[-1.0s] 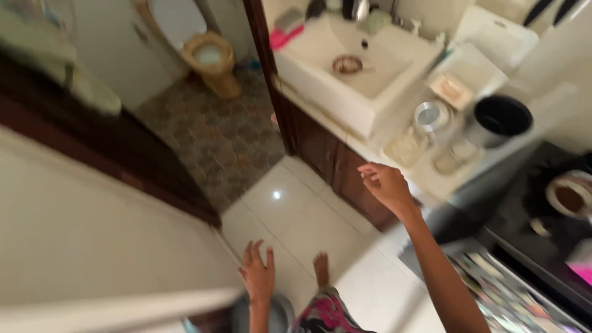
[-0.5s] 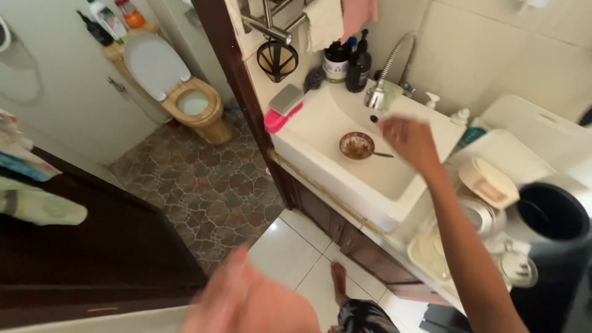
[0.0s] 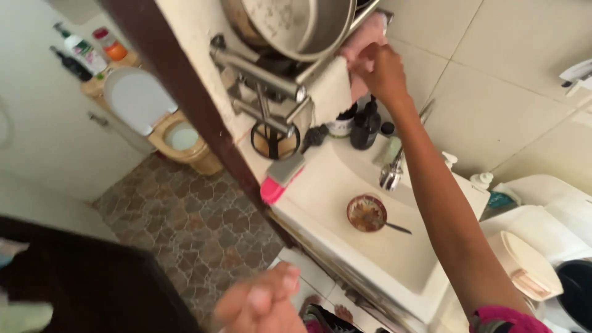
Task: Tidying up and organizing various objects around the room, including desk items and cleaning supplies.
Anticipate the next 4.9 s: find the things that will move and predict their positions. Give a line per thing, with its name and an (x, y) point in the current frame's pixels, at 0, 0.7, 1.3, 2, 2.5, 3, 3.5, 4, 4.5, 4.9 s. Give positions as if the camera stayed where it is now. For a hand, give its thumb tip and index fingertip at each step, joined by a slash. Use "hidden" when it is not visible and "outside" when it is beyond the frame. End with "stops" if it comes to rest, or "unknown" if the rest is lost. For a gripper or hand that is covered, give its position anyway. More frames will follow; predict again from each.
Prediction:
pink cloth: (363, 51) (436, 63) outside outside outside outside hidden hidden hidden hidden
right hand: (361, 62)/(366, 55) (524, 37)/(491, 26) outside unknown

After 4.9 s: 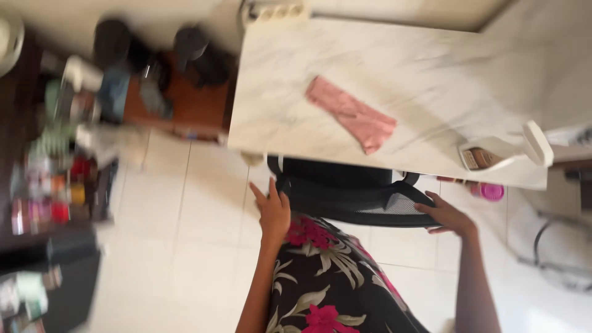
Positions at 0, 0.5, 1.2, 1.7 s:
black mesh-back office chair: (347, 192) (357, 199) (379, 267) (457, 304)
left hand: (286, 193)/(270, 179) (300, 226)/(277, 220) (302, 304)/(287, 289) (383, 321)/(370, 292)
right hand: (416, 207)/(425, 201) (433, 213)/(440, 224) (440, 331)/(441, 327) outside

